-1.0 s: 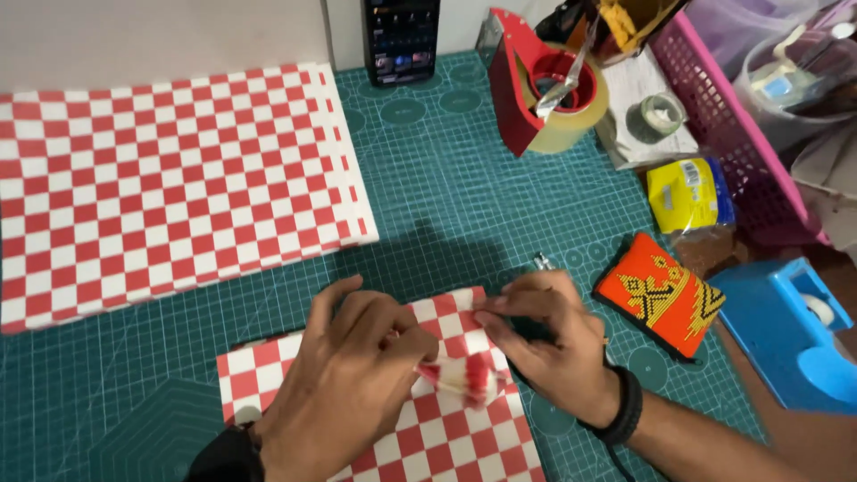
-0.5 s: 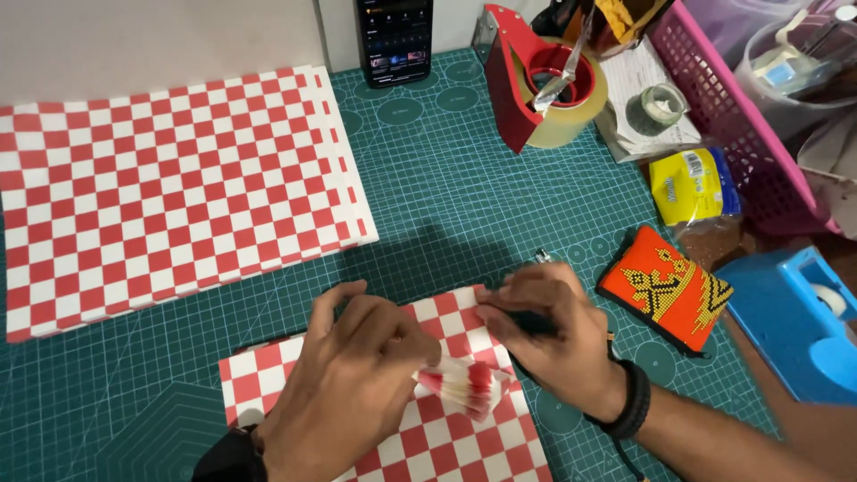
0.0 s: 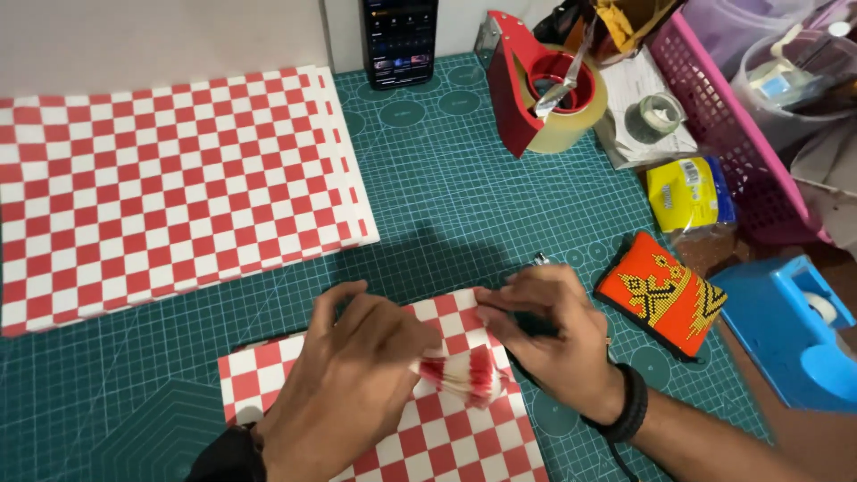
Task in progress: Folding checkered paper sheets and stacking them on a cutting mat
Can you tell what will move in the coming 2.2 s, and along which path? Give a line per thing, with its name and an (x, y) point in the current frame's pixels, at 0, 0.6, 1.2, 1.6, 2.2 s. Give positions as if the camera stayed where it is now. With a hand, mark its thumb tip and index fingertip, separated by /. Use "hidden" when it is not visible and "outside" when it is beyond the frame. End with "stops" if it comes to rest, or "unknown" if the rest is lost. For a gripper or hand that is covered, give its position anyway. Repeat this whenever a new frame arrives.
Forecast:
left hand: (406, 349)/(424, 350) (402, 347)/(422, 346) (406, 345)/(421, 359) (426, 355)/(431, 358) (432, 365)/(434, 365)
right hand: (484, 313)/(504, 297) (531, 369)/(526, 327) (482, 337)/(501, 323) (501, 416)/(530, 360) (533, 379)/(549, 350)

